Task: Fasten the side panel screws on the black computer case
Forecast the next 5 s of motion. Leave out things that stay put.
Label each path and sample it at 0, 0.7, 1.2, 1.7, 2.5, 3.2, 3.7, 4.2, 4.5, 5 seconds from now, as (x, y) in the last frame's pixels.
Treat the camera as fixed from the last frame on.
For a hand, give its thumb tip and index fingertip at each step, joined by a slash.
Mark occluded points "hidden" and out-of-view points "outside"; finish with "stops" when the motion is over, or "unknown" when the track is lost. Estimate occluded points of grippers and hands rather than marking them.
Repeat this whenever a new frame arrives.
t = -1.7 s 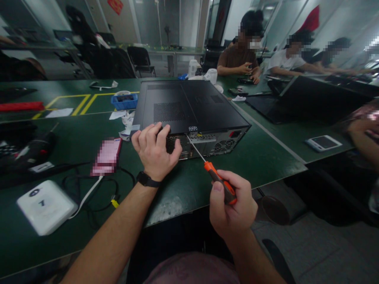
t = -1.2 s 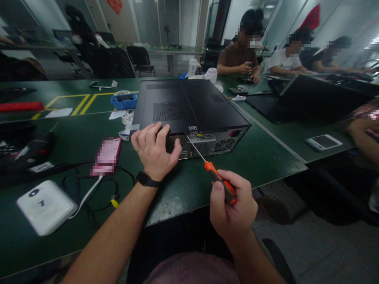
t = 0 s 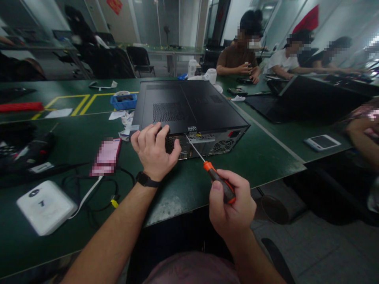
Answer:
left hand: (176, 143)/(170, 127) (176, 142)/(170, 128) (176, 143)/(170, 127) (176, 142)/(169, 127) (176, 143)/(169, 127) (175, 143)/(169, 127) (170, 146)/(165, 124) (110, 146)/(98, 124) (112, 155)/(104, 130) (122, 151)/(113, 133)

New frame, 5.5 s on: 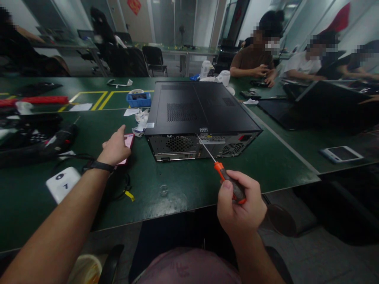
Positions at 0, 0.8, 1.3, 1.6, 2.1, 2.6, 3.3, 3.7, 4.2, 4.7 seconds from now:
left hand: (130, 148)/(124, 126) (179, 144)/(182, 120) (195, 141)/(198, 129) stops

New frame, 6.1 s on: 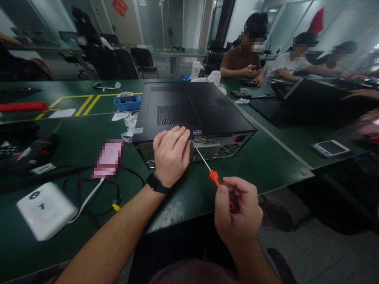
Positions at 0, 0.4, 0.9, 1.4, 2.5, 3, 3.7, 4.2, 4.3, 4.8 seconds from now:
right hand: (221, 187)/(226, 179) (221, 187)/(225, 181) (218, 189)/(224, 182) (219, 189)/(222, 182) (224, 187)/(223, 182) (224, 188)/(225, 183) (220, 187)/(227, 177) (219, 189)/(221, 185) stops

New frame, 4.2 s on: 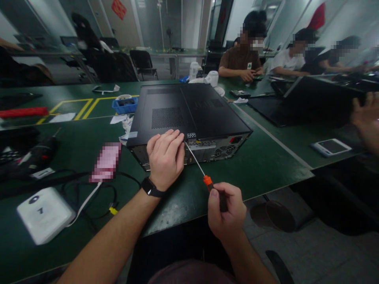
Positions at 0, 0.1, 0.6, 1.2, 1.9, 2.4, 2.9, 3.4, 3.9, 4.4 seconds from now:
orange and black screwdriver: (209, 182) (209, 182) (207, 182) (204, 183) (194, 186) (188, 188) (188, 189) (192, 187) stops
left hand: (181, 146)/(187, 136) (181, 146)/(186, 136) (181, 146)/(186, 135) (182, 147)/(187, 135) (182, 181)/(177, 167) (191, 204)/(194, 219) (194, 202)/(201, 217) (194, 195)/(210, 207) (202, 199)/(202, 207) (195, 201)/(202, 207)
right hand: (213, 192)/(215, 187) (213, 192)/(214, 187) (212, 191)/(213, 186) (209, 190)/(210, 184) (193, 179)/(186, 186) (180, 180)/(177, 186) (209, 101)/(210, 109) (195, 105)/(204, 106) (197, 104)/(205, 109) (198, 104)/(206, 108)

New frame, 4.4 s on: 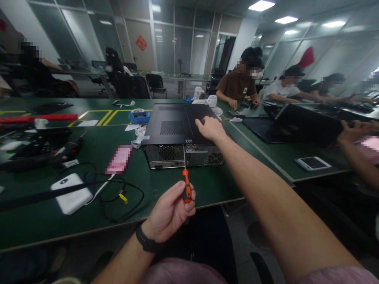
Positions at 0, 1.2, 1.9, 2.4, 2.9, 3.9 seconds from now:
orange and black screwdriver: (186, 175) (186, 175) (187, 174) (187, 173) (188, 172) (193, 169)
left hand: (187, 182)/(192, 189) (190, 182)/(191, 189) (192, 176)/(190, 185) (192, 171)/(192, 182) (194, 167)/(191, 182) (180, 147)/(184, 138)
right hand: (196, 120)/(203, 123) (196, 119)/(203, 123) (197, 120)/(203, 124) (205, 122)/(206, 118) (185, 189)/(188, 175) (199, 182)/(193, 173)

